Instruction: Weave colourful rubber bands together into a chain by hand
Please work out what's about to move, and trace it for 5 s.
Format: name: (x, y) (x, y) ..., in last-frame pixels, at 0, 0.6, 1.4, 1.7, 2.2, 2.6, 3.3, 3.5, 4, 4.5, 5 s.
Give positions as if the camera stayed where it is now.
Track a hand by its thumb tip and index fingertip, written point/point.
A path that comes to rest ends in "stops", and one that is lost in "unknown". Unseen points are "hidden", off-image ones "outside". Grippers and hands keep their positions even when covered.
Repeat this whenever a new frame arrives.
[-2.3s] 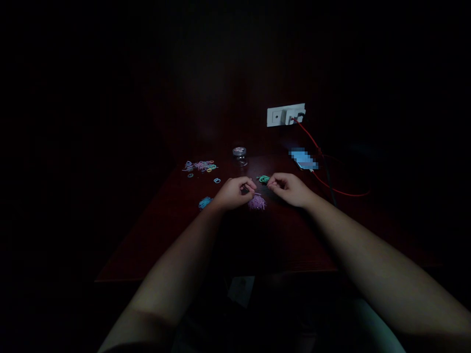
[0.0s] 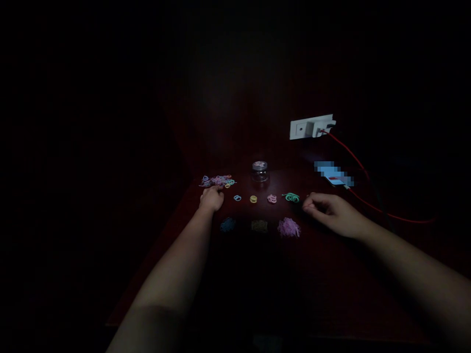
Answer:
small pink-purple rubber band: hidden (219, 189) (252, 188) (271, 199) (276, 203) stops
left hand: (223, 194)/(223, 189) (219, 191)/(219, 190) (248, 187)/(243, 184) (270, 203)/(264, 197) (275, 206)/(269, 199) (274, 207)/(270, 199) stops
right hand: (304, 210)/(307, 214) (306, 206)/(309, 211) (298, 203)/(297, 201) (275, 201)/(272, 197) (278, 207)/(277, 208) (278, 206)/(279, 209) (279, 205)/(281, 208) (280, 204)/(282, 207) (280, 206)/(277, 207) (282, 205)/(278, 202) (281, 204)/(274, 201)

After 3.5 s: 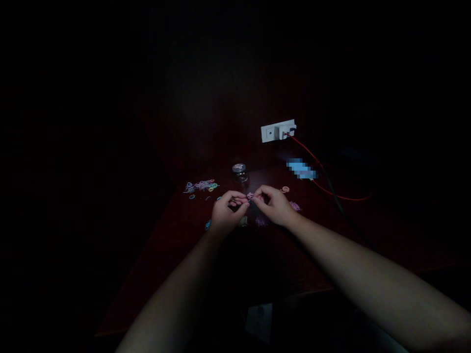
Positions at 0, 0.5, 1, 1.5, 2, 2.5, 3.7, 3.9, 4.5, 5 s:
right hand: (254, 198)/(255, 201) (253, 200)/(251, 202) (254, 199)/(252, 197) (254, 199)/(249, 197) (253, 200)/(250, 199) (252, 203)/(252, 202) (250, 208)/(251, 201) (252, 204)/(250, 202) (253, 201)/(255, 203) (256, 199)/(256, 192)

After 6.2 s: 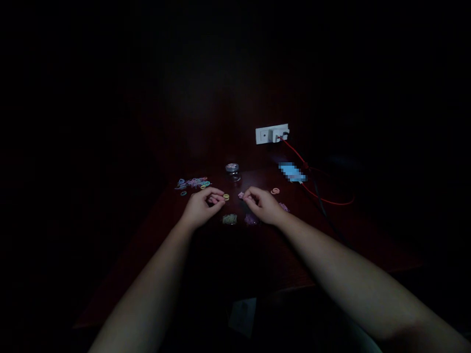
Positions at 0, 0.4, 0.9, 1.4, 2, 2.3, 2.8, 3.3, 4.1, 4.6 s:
small purple rubber band: (199, 195) (199, 195) (199, 195) (199, 195) (198, 197) (198, 196) (240, 187) (244, 194) stops
left hand: (224, 201)/(222, 194) (197, 219)/(195, 212) (200, 221)/(197, 216) (193, 210)/(194, 212) (202, 202)/(201, 197) (199, 200)/(199, 196) (236, 190)/(235, 186) (241, 196)/(238, 190) stops
right hand: (246, 201)/(246, 203) (243, 204)/(243, 205) (243, 204)/(244, 205) (243, 203)/(243, 205) (242, 204)/(242, 206) (244, 201)/(243, 203) (246, 198)/(242, 190) (248, 196)/(245, 197) stops

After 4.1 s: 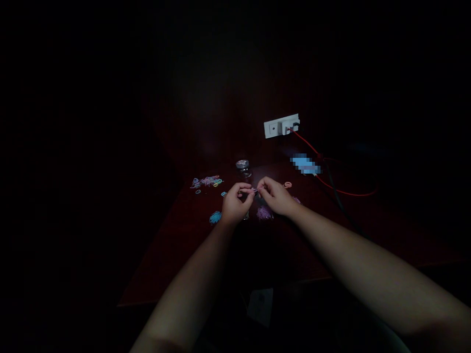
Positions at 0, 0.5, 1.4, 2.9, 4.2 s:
left hand: (254, 194)/(251, 187) (253, 193)/(249, 188) (255, 192)/(246, 188) (253, 195)/(253, 196) (253, 198)/(252, 199)

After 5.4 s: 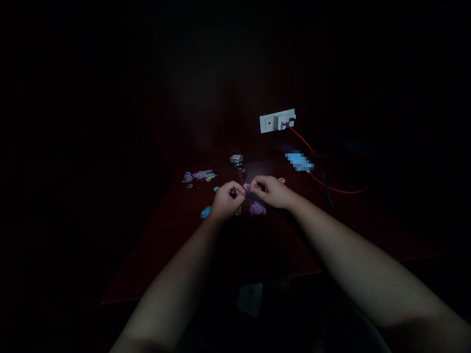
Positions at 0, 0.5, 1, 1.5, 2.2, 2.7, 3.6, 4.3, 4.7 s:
small purple rubber band: (247, 191) (253, 201) hidden hidden hidden hidden hidden hidden hidden
left hand: (243, 194)/(243, 195) (251, 205)/(251, 204) (245, 198)/(247, 200) (245, 197)/(246, 198) (244, 196)/(245, 198) (245, 197)/(246, 198) (203, 182)/(202, 178) (196, 181)/(196, 180) (196, 181)/(197, 181)
right hand: (253, 192)/(251, 193) (256, 196)/(255, 199) (260, 199)/(256, 202) (261, 193)/(255, 196) (257, 191)/(255, 194) (256, 193)/(255, 196) (253, 192)/(256, 197) stops

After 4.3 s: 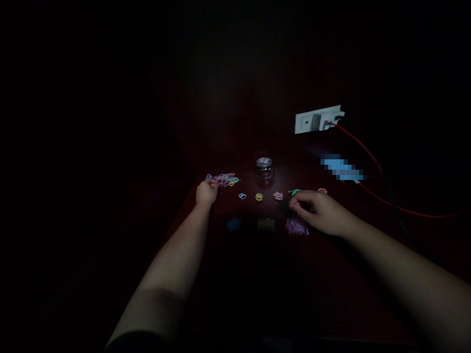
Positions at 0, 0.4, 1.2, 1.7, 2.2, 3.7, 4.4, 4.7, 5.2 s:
small pink-purple rubber band: (215, 183) (215, 184) (283, 188) (284, 198) (288, 198) stops
left hand: (218, 185)/(218, 184) (218, 184)/(219, 184) (281, 190)/(282, 188) (282, 201)/(284, 198) (284, 203)/(284, 200) stops
right hand: (292, 207)/(293, 212) (291, 207)/(294, 212) (292, 199)/(287, 189) (289, 203)/(286, 200) (292, 202)/(290, 202) (291, 202)/(290, 201) (288, 206)/(285, 199) (290, 203)/(290, 204) (289, 206)/(287, 203)

